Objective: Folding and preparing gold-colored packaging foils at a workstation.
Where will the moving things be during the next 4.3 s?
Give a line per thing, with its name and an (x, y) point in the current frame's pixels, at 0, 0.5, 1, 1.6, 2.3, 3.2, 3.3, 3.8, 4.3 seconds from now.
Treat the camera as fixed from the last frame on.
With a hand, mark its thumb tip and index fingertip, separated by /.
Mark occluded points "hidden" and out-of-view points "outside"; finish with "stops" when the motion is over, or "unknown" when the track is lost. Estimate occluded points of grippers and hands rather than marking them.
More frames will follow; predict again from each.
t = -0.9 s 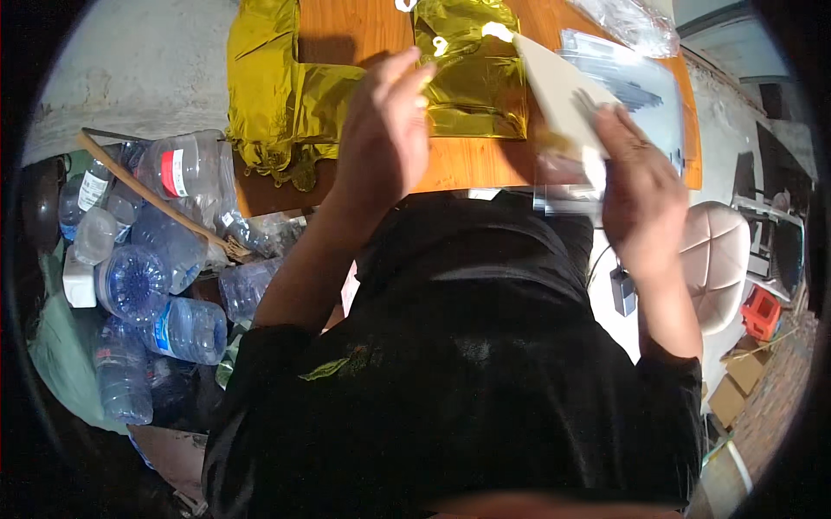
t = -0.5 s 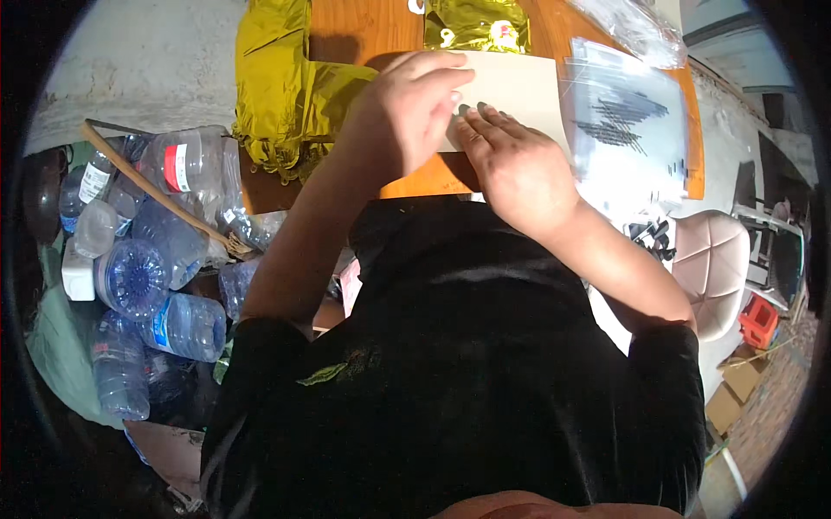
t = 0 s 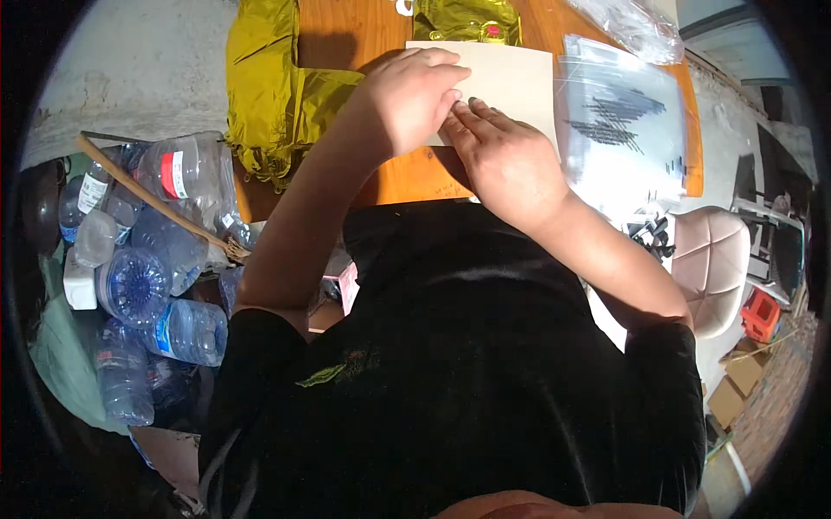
gold foil balloon: (467, 23) (467, 23) (462, 18) (466, 18) (463, 67) (481, 89) stops
left hand: (449, 89)/(464, 69) (447, 95)/(473, 77) (445, 95)/(474, 78) (446, 95)/(476, 79) (444, 108)/(450, 103) (468, 62)/(471, 18) (471, 77)/(468, 32) (470, 88)/(463, 41) (469, 88)/(463, 39)
right hand: (455, 148)/(456, 117) (521, 19)/(538, 7) (497, 39)/(514, 15) (491, 42)/(511, 28) (513, 70)/(488, 45) (518, 100)/(500, 81) (520, 102)/(501, 82) (495, 95)/(487, 42) (515, 145)/(517, 82)

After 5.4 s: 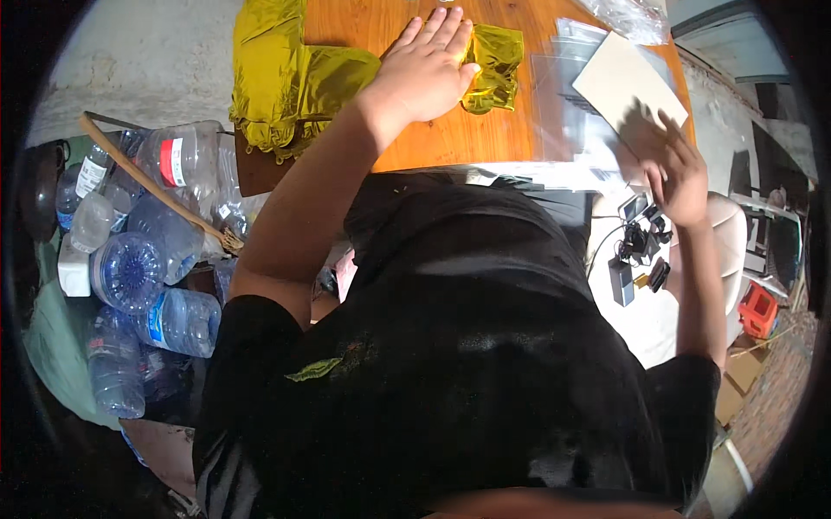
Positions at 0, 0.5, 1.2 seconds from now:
right hand: (648, 153)/(646, 138) (488, 102)/(487, 78) (485, 104)/(484, 91)

